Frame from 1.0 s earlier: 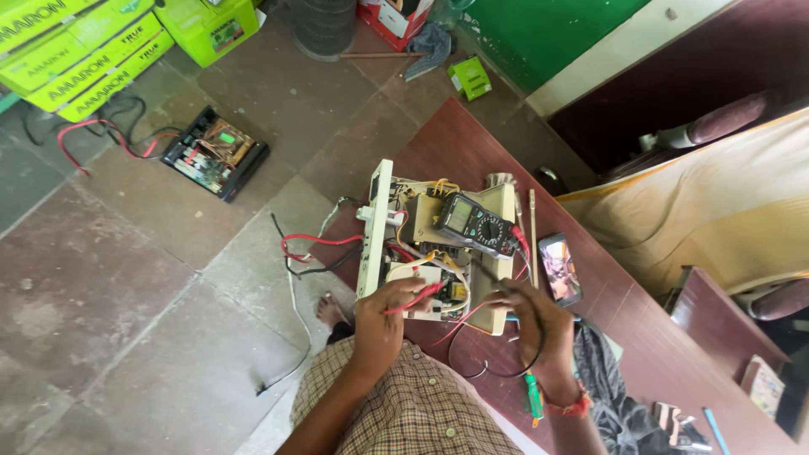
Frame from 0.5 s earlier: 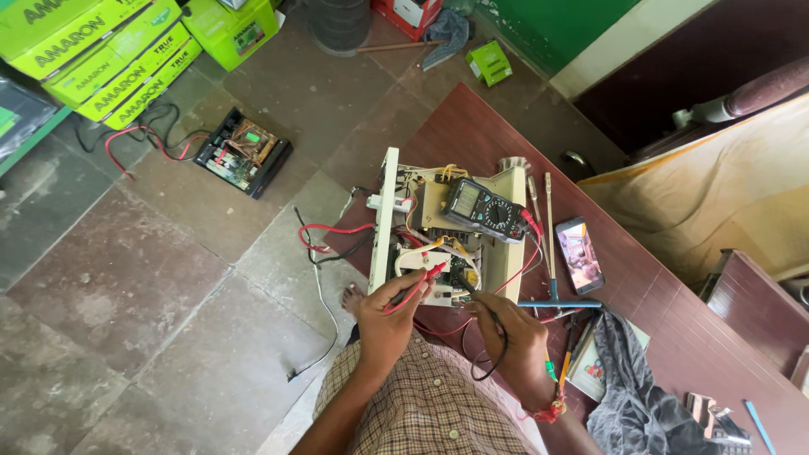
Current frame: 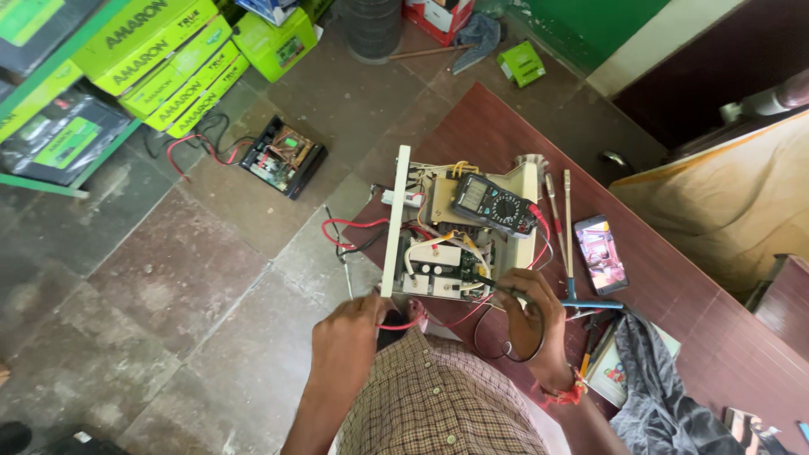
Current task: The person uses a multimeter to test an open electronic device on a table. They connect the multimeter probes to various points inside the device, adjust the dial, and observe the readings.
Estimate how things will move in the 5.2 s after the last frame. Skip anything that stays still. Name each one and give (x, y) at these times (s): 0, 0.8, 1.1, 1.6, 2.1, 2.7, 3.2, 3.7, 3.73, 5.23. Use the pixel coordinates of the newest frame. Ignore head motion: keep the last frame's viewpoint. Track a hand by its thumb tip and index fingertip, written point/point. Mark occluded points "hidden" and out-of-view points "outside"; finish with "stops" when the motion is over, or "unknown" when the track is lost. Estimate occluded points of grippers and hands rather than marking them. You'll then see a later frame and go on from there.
red multimeter probe: (377, 318) (423, 254) (425, 250) (404, 264) (397, 282) (401, 265) (405, 265) (399, 268) (399, 268) hidden
black multimeter probe: (498, 286) (461, 265) (462, 262) (456, 262) (445, 272) (452, 256) (444, 257) (457, 256) (460, 256) hidden
left hand: (381, 314)/(383, 303) (417, 274)/(424, 262) (422, 269)/(427, 260) (420, 260)/(416, 255) (406, 281)/(405, 276) (408, 266)/(406, 258) (413, 262)/(408, 257) (407, 266)/(407, 263) (406, 267)/(406, 264) unknown
right hand: (503, 294)/(504, 281) (458, 270)/(459, 260) (461, 270)/(456, 260) (452, 266)/(454, 255) (442, 277)/(444, 270) (443, 260)/(446, 254) (435, 261)/(440, 256) (447, 260)/(452, 258) (449, 261)/(453, 260) unknown

